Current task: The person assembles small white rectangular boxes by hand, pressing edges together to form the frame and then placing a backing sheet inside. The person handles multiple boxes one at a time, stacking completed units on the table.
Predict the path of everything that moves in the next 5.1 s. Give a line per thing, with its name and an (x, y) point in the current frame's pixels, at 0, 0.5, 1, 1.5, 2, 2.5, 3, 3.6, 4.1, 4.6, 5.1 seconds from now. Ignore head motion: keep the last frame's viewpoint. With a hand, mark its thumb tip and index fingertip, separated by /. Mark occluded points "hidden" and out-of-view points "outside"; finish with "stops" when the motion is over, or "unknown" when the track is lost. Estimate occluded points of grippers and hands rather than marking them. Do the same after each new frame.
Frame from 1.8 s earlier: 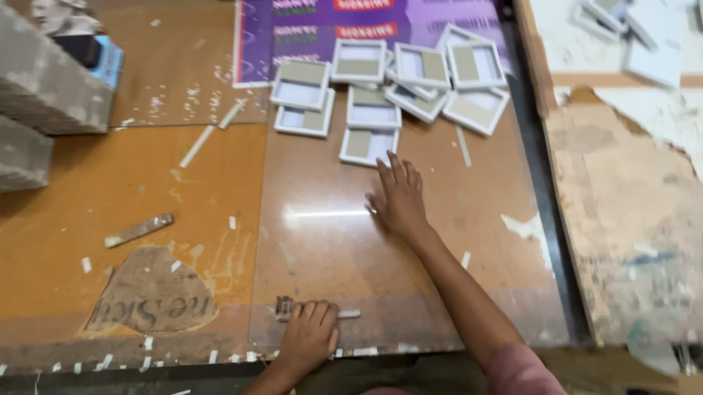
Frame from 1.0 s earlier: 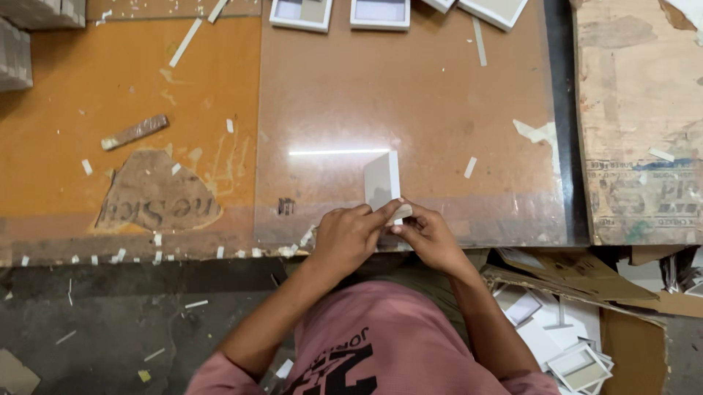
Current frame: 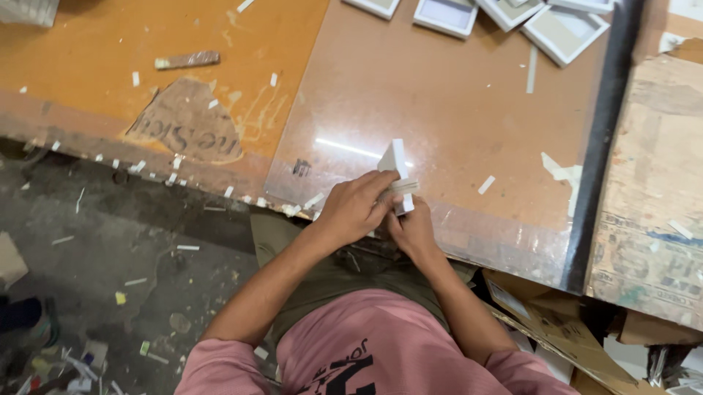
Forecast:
small white box: (397, 173) (401, 186) (401, 174) (390, 186) (391, 194) (376, 170) (395, 168) (398, 170) (404, 176) (417, 168) (411, 156)
flat pale creasing stick: (379, 194) (371, 141) (398, 228) (372, 198) (380, 186) (354, 194) (354, 170) (354, 177) (357, 159) (390, 143) (396, 187)
left hand: (400, 201)/(399, 178) (409, 161)/(409, 134) (404, 228)/(419, 206) (391, 198)/(414, 178) (398, 191)/(398, 166) (383, 187)/(392, 166) (387, 175)/(369, 143) (376, 179)/(369, 148) (376, 160)/(378, 140) (411, 145)/(427, 134) (405, 197)/(423, 192)
right hand: (390, 210)/(391, 205) (391, 208)/(396, 208) (390, 223)/(420, 178) (387, 213)/(397, 185) (384, 225)/(401, 184) (381, 210)/(381, 198) (395, 218)/(401, 176) (377, 210)/(408, 173) (406, 201)/(407, 203) (407, 204)/(452, 180) (418, 197)/(446, 168)

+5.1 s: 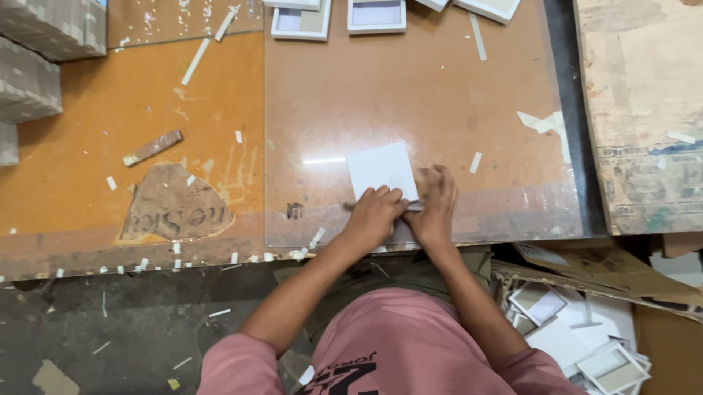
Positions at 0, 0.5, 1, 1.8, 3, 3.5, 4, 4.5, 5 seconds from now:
flat pale creasing stick: (380, 206) (383, 181) (353, 167) (400, 213) (280, 10) (305, 28) (275, 162) (272, 166) (256, 163)
small white box: (305, 1) (305, 1) (305, 1) (305, 1) (305, 1) outside (299, 116) (302, 125) (302, 125)
small white box: (301, 22) (301, 22) (301, 22) (301, 22) (313, 14) (308, 12) (277, 107) (279, 115) (279, 115)
small white box: (377, 13) (377, 13) (377, 13) (377, 13) (377, 13) (361, 9) (348, 77) stops
small white box: outside outside outside outside outside outside outside outside (281, 69)
small white box: hidden hidden hidden hidden outside outside outside outside (310, 62)
small white box: outside outside outside outside outside outside (379, 41) stops
small white box: (434, 3) (434, 3) (434, 3) (434, 3) (434, 3) (400, 4) (352, 180) stops
small white box: outside outside outside outside outside outside (345, 132) (363, 142) (363, 142)
small white box: outside outside outside outside outside outside (386, 97) (401, 92) (401, 92)
small white box: (488, 8) (488, 8) (488, 8) (488, 8) (488, 8) (471, 13) (437, 174) (445, 174) (445, 174)
left hand: (392, 213)/(407, 202) (395, 178)/(394, 162) (369, 158)/(372, 151) (408, 213)/(404, 207) (309, 22)/outside (333, 51)/(317, 15) (278, 163)/(268, 136) (271, 158)/(257, 148) (254, 162)/(243, 150)
right hand: (404, 208)/(421, 173) (394, 213)/(405, 183) (393, 212)/(414, 179) (420, 208)/(413, 179) (480, 57)/outside (414, 24)/outside (385, 126)/(393, 69) outside outside

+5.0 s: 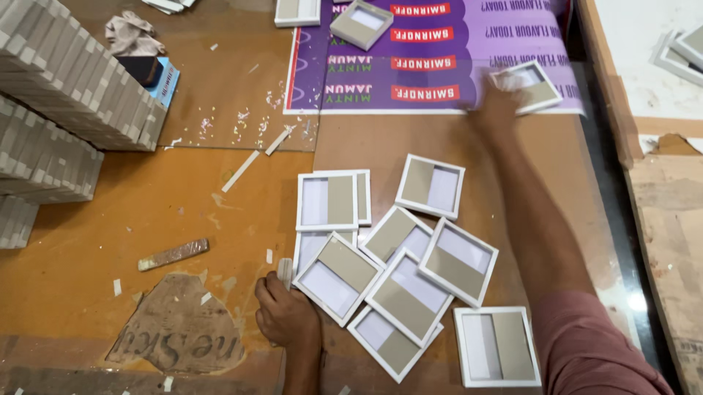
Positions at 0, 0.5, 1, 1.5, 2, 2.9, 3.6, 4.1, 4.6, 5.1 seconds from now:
flat pale creasing stick: (282, 291) (284, 285) (288, 282) (289, 284) (248, 392) (322, 334) outside outside outside (323, 389)
small white box: (526, 88) (505, 88) (497, 115) outside outside (370, 392) outside outside outside outside
left hand: (280, 290)/(272, 275) (284, 287)/(276, 272) (288, 277)/(280, 263) (289, 276)/(275, 266) (251, 384)/(242, 367) (344, 336)/(348, 326) outside/(350, 383) (317, 387)/(315, 359) outside/(373, 389) (349, 371)/(348, 337)
right hand: (452, 130)/(470, 100) (487, 116)/(521, 85) (486, 163)/(523, 112) outside outside/(318, 353) outside/(386, 339) (398, 392)/(399, 353) outside/(387, 383) outside (403, 392)/(391, 367)

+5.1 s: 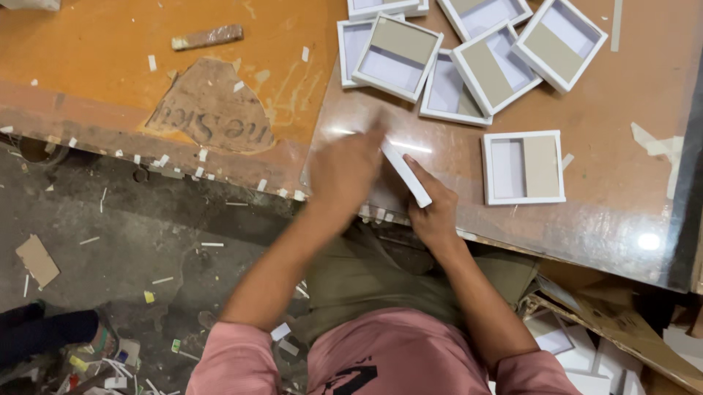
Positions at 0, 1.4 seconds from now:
flat pale creasing stick: (351, 159) (379, 181)
small white box: (404, 173) (390, 170)
left hand: (379, 145)/(382, 118) (421, 199)/(406, 161)
right hand: (418, 192)/(414, 163) (396, 246)/(406, 186)

